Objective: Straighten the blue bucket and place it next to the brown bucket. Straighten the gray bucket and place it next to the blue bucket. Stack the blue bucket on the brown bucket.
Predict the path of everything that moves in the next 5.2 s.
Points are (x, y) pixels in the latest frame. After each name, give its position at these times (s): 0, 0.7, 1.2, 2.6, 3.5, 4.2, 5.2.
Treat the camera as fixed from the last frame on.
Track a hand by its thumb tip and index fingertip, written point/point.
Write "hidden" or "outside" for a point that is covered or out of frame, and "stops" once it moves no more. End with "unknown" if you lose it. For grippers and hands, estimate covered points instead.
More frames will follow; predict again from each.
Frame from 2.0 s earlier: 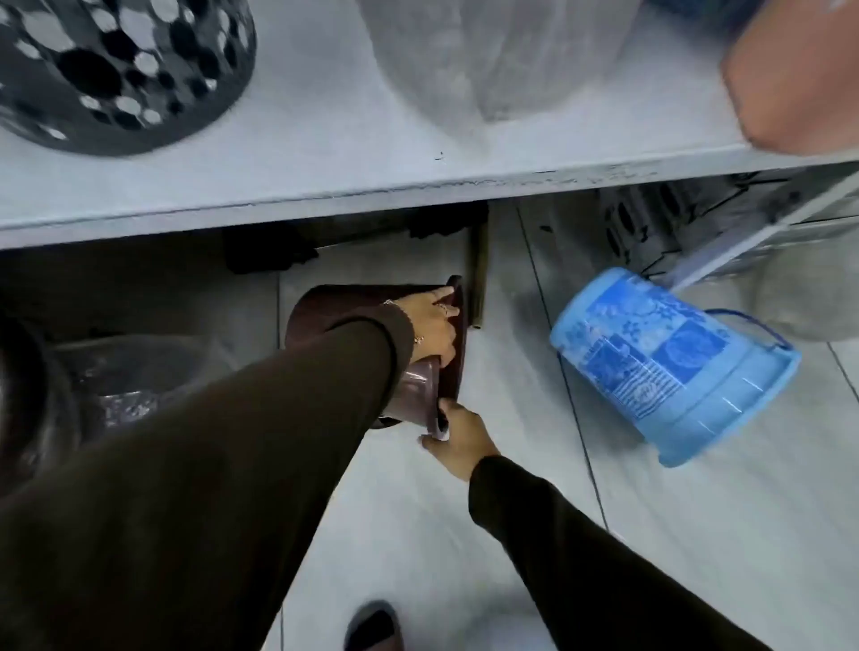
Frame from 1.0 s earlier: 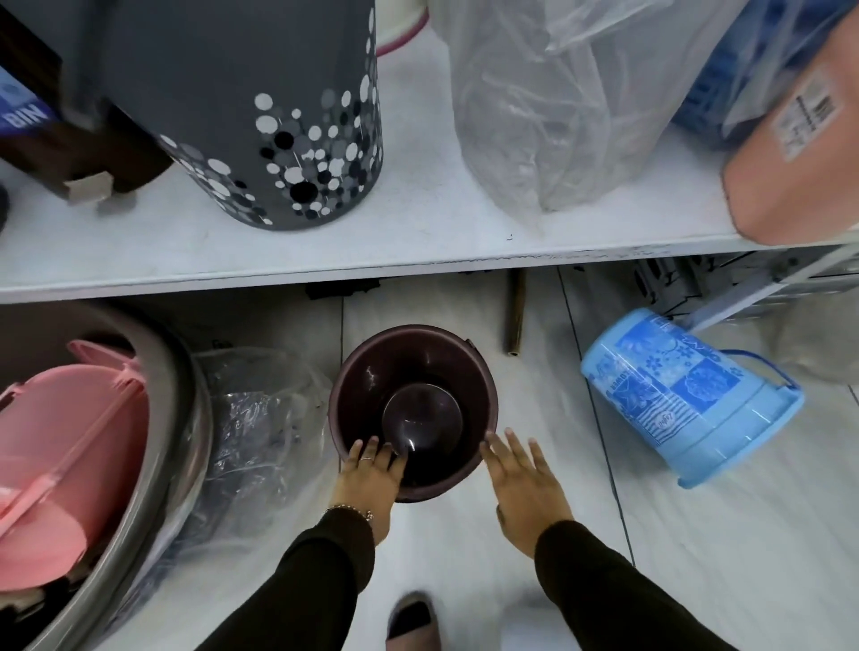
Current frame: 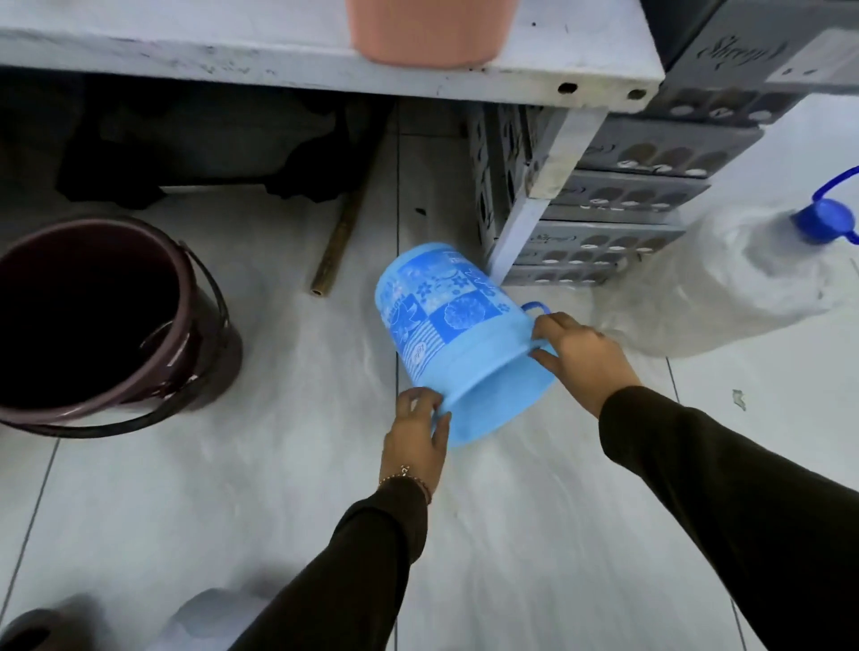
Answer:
blue patterned bucket: (463, 338) (464, 344) (469, 343) (469, 343) (473, 338) (108, 368) outside
small gray bucket: (212, 623) (212, 623) (212, 623) (313, 563) (346, 592) stops
left hand: (449, 415)/(443, 406) (380, 357)/(372, 357) (367, 454)/(358, 431) outside (403, 396)/(368, 359) outside outside
right hand: (536, 352)/(537, 336) (548, 377)/(568, 342) (538, 459)/(575, 435) outside (506, 414)/(504, 417) (284, 378)/(327, 292) (67, 401)/(141, 327)

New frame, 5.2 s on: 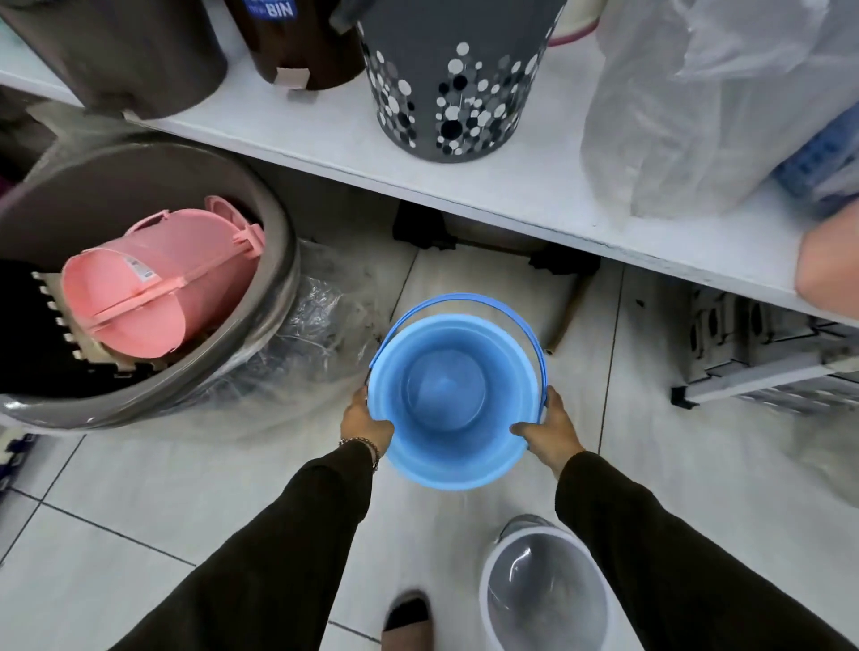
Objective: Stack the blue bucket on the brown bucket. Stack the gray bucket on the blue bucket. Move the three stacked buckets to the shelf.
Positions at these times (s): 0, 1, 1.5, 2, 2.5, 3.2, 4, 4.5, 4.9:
brown plastic bucket: (437, 348) (437, 348) (437, 348) (437, 348) (437, 348) (488, 369) (624, 426) hidden hidden
blue patterned bucket: (454, 399) (468, 382) (468, 382) (468, 382) (468, 382) (433, 351) (427, 407) hidden hidden
small gray bucket: (545, 591) (526, 572) (560, 523) (493, 339) (446, 352) (441, 374) (454, 394) outside hidden
left hand: (381, 426)/(373, 387) (502, 635)/(467, 601) (537, 625)/(520, 591) (465, 442)/(434, 409) (399, 372)/(383, 359) (381, 371)/(372, 354) (306, 472)/(295, 438) unknown
right hand: (514, 430)/(539, 389) outside/(630, 624) (665, 628)/(681, 590) (589, 418)/(636, 360) (480, 374)/(506, 343) (440, 404)/(432, 419) (486, 543)/(515, 528) unknown

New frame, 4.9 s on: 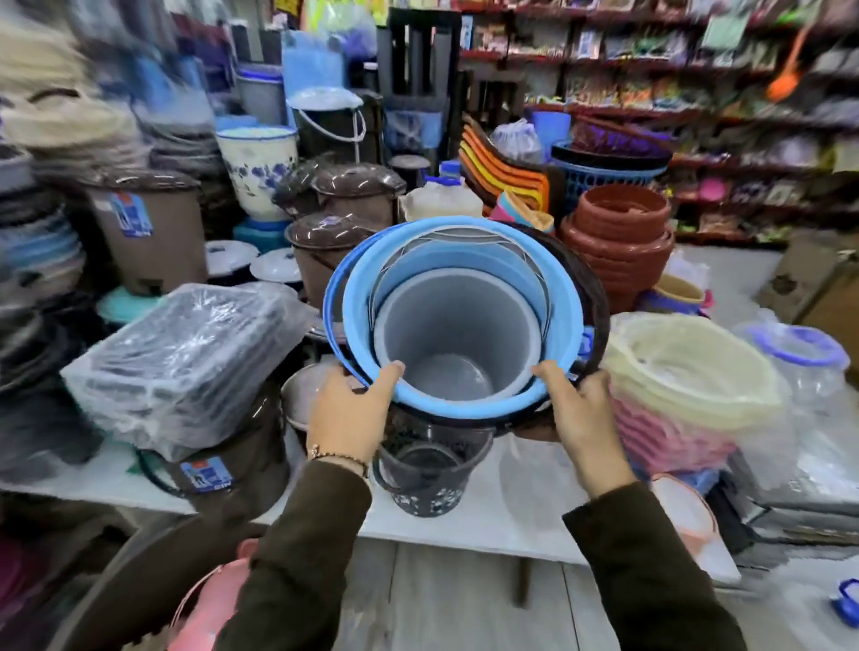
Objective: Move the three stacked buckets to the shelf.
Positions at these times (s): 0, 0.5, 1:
brown plastic bucket: (588, 329) (429, 441) (431, 471)
blue patterned bucket: (462, 319) (426, 366) (428, 397)
small gray bucket: (456, 336) (425, 385) (428, 412)
left hand: (394, 358)/(374, 371) (386, 393)/(376, 404) (394, 424)/(360, 429)
right hand: (527, 363)/(546, 374) (471, 404)/(489, 414) (470, 432)/(493, 451)

